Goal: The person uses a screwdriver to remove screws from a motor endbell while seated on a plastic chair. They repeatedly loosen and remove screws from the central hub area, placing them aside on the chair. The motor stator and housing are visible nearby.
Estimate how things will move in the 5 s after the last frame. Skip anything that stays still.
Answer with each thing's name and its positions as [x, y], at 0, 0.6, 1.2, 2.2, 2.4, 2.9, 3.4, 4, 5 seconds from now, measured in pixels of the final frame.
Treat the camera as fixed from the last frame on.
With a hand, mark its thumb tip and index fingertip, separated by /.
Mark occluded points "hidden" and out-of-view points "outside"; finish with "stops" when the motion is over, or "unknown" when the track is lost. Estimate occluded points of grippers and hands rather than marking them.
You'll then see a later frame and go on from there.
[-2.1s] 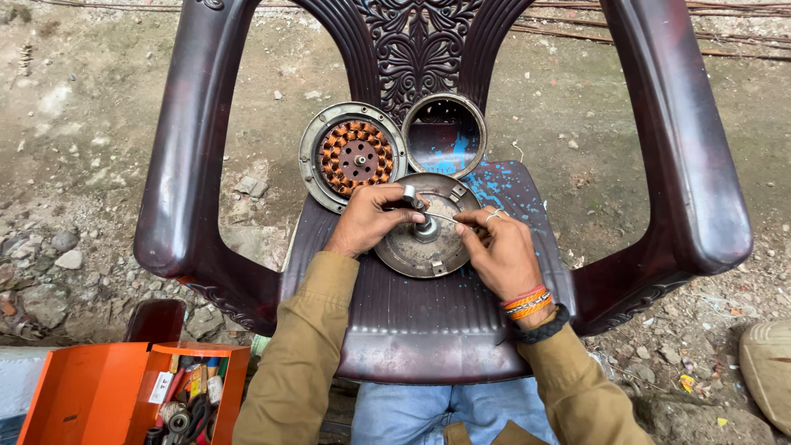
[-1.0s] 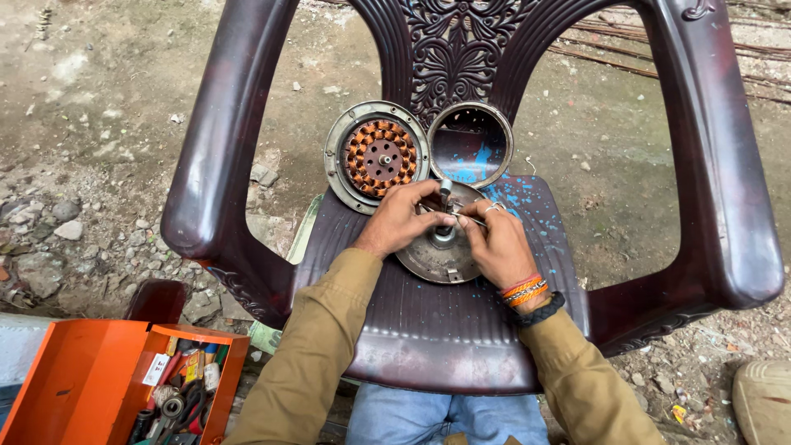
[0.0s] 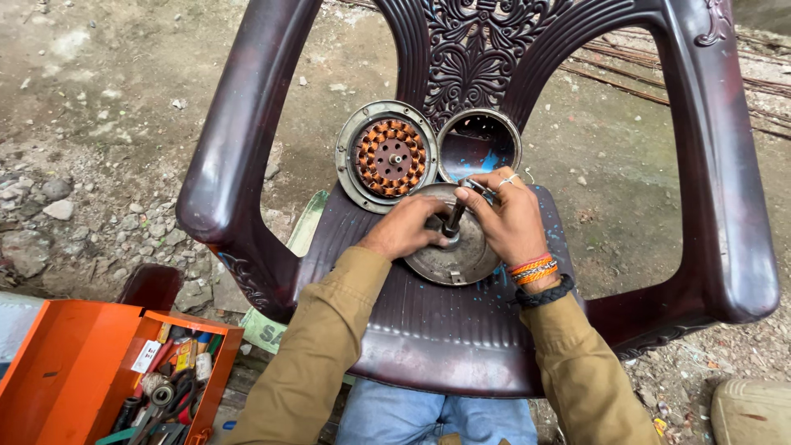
thin metal pin: hidden hidden [463, 206] [451, 203] [457, 207] [465, 206] [451, 220] [451, 230] [456, 241]
left hand: [447, 245]/[451, 217] [460, 250]/[467, 212] [461, 225]/[456, 200] [454, 259]/[451, 253] [450, 248]/[436, 217] [467, 234]/[466, 206] [454, 247]/[441, 206] [457, 247]/[460, 209] [458, 222]/[468, 208]
right hand: [461, 193]/[470, 181] [452, 207]/[462, 192] [454, 209]/[465, 197] [460, 209]/[473, 197] [462, 209]/[472, 198] [460, 208]/[470, 197] [461, 208]/[475, 198] [460, 207]/[472, 196] [465, 195]/[474, 180]

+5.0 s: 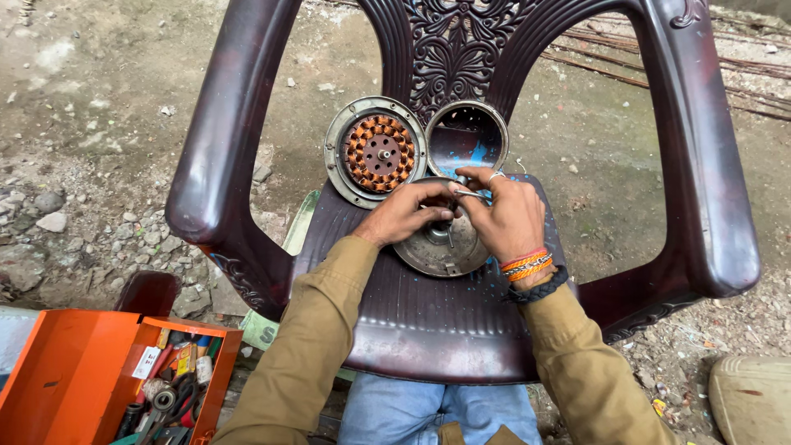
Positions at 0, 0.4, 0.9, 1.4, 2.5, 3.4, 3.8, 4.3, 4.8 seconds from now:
round grey metal motor endbell: [441, 227] [441, 227] [441, 227] [441, 227] [444, 231] [454, 218] [456, 219] [455, 218] [454, 227]
thin metal pin: [450, 235] [452, 235] [450, 241] [453, 242] [456, 239] hidden hidden [466, 229] [459, 220]
left hand: [451, 215]/[460, 201] [452, 214]/[461, 198] [449, 226]/[459, 208] [452, 226]/[456, 207] [459, 221]/[454, 205] [465, 209]/[467, 187] [464, 210]/[466, 198] [471, 216]/[471, 197] [466, 221]/[472, 204]
right hand: [455, 188]/[464, 173] [458, 182]/[467, 169] [450, 197]/[456, 180] [458, 198]/[463, 184] [514, 65]/[523, 15] [418, 132]/[429, 85] [410, 129]/[433, 49] [510, 70]/[501, 1] [447, 122]/[444, 93]

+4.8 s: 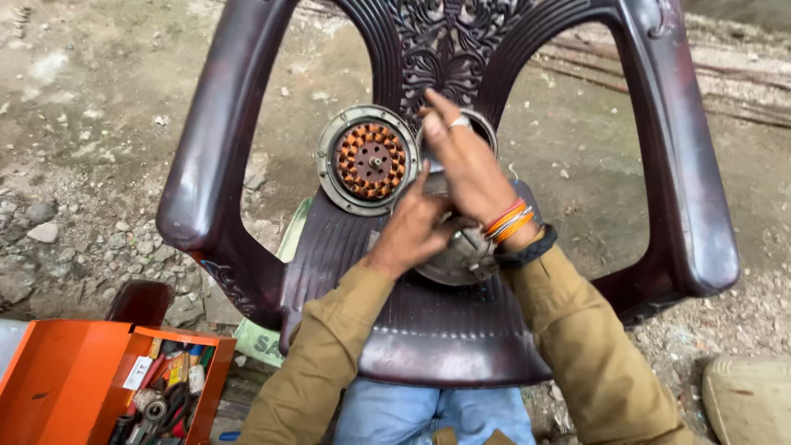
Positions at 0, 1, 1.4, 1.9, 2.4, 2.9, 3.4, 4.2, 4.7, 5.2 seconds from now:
round grey metal motor endbell: [450, 230] [462, 216] [465, 218] [460, 221] [455, 219] [442, 227] [443, 234] stops
dark hollow metal shaft: [454, 203] [451, 198] [450, 197] [446, 201] [446, 201] [443, 210] [447, 218] [441, 218] stops
thin metal pin: [454, 223] [438, 201] [450, 225] [443, 226] [446, 224] [448, 231] [450, 238] [457, 223] [462, 213] [461, 196]
metal tool with silver hooked end: [454, 182] [427, 164] [421, 158] [419, 157] [426, 161] [441, 173] [452, 190] stops
left hand: [461, 224]/[468, 208] [422, 167]/[459, 181] [415, 165]/[446, 184] [413, 163]/[444, 186] [425, 168]/[452, 177] [451, 195]/[454, 193] [457, 209]/[452, 201] [453, 211]/[446, 198] [439, 223]/[439, 198] [443, 223]/[443, 208]
right hand: [443, 126]/[439, 97] [501, 210]/[509, 168] [493, 223]/[521, 174] [487, 226]/[518, 176] [489, 219]/[502, 174] [486, 219]/[492, 187] [444, 256]/[447, 193] [432, 244]/[446, 194] [450, 227]/[453, 181] [448, 192]/[452, 179]

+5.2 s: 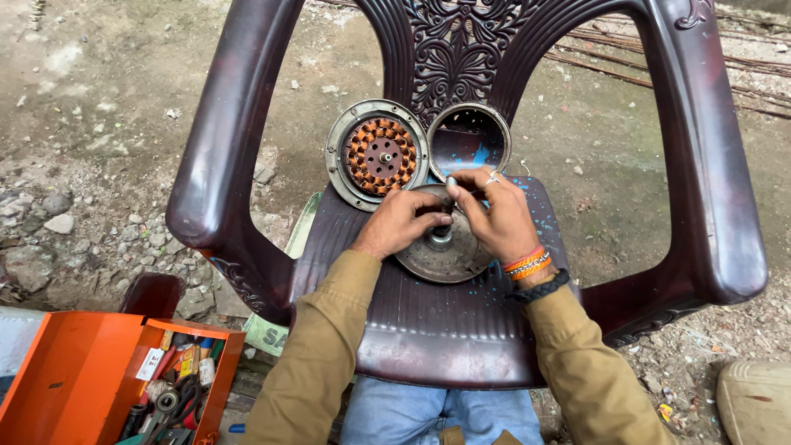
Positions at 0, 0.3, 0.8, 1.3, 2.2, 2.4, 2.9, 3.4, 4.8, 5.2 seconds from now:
thin metal pin: [465, 194] [464, 183] [464, 166] [503, 211] [474, 226] [469, 222] [444, 218] [462, 225] [427, 217] [427, 217]
metal tool with silver hooked end: [450, 184] [450, 183] [449, 188] [453, 188] [451, 189] [452, 190] [456, 196] [459, 198] [485, 170] [479, 182]
right hand: [451, 190]/[455, 177] [452, 191]/[456, 177] [487, 183]/[491, 165] [508, 213]/[514, 209] [494, 239]/[495, 231] [490, 235]/[492, 227] [476, 231]/[472, 220] [460, 232]/[471, 220] [525, 130]/[506, 133] [505, 151]/[494, 152]

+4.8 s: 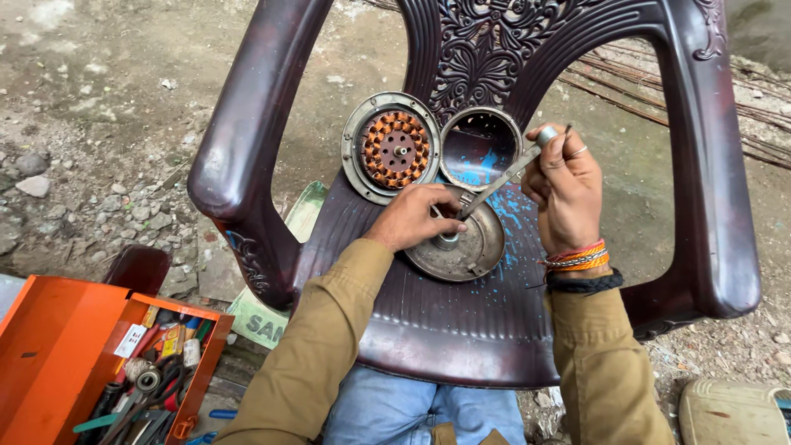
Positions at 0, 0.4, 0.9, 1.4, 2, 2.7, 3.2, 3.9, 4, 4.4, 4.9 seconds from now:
dark hollow metal shaft: [460, 219] [460, 218] [462, 217] [462, 216] [461, 216] [461, 216] [458, 211] [439, 178] [442, 180] [444, 178] [447, 190]
thin metal pin: [439, 213] [439, 212] [440, 212] [440, 210] [440, 210] [441, 211] [445, 208] [451, 194] [457, 186] [462, 187] [469, 189]
metal tool with silver hooked end: [509, 172] [498, 183] [490, 179] [488, 181] [481, 185] [494, 188] [543, 191] [523, 214] [518, 218] [505, 222] [487, 228]
left hand: [463, 231]/[458, 212] [463, 231]/[458, 209] [463, 230]/[461, 208] [456, 228]/[461, 203] [458, 228]/[460, 207] [458, 228]/[461, 205] [455, 236]/[453, 206] [449, 202]/[450, 177] [452, 202]/[452, 180] [447, 186]/[454, 173] [451, 194]/[457, 179]
right hand: [555, 137]/[534, 138] [530, 156]/[517, 156] [504, 160]/[503, 153] [496, 167]/[498, 161] [480, 186]/[484, 178] [508, 174]/[507, 167] [583, 185]/[580, 175] [515, 213]/[534, 213] [508, 215]/[525, 216] [482, 209]/[468, 214] [462, 225]/[465, 222]

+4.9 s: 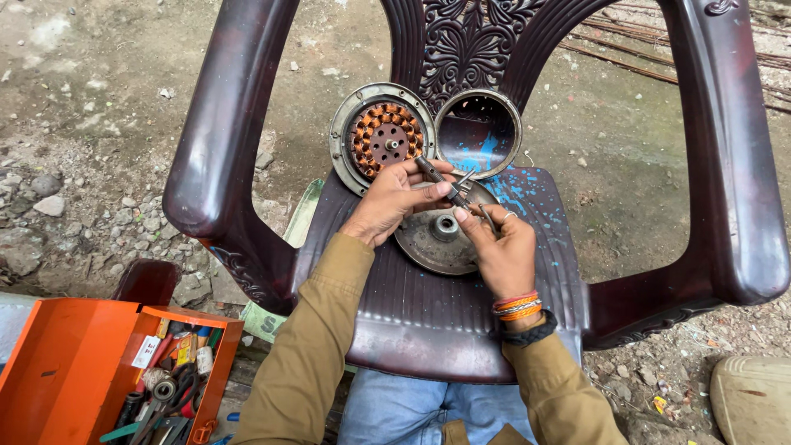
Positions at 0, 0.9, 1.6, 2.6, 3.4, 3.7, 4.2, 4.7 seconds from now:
dark hollow metal shaft: [441, 182] [448, 182] [448, 184] [451, 186] [457, 192] stops
thin metal pin: [463, 179] [478, 181] [476, 178] [477, 179] [481, 181] stops
metal tool with silver hooked end: [487, 218] hidden [486, 213] [491, 200] [502, 219] [500, 219] [496, 219] [492, 219]
left hand: [444, 187]/[451, 170] [454, 198]/[456, 160] [452, 194]/[452, 154] [454, 197]/[454, 157] stops
right hand: [461, 217]/[465, 213] [475, 211]/[470, 219] [473, 210]/[484, 204] [481, 197]/[465, 216] [470, 218]/[484, 210] [478, 211]/[469, 221] [478, 215]/[473, 223] [474, 216]/[473, 216]

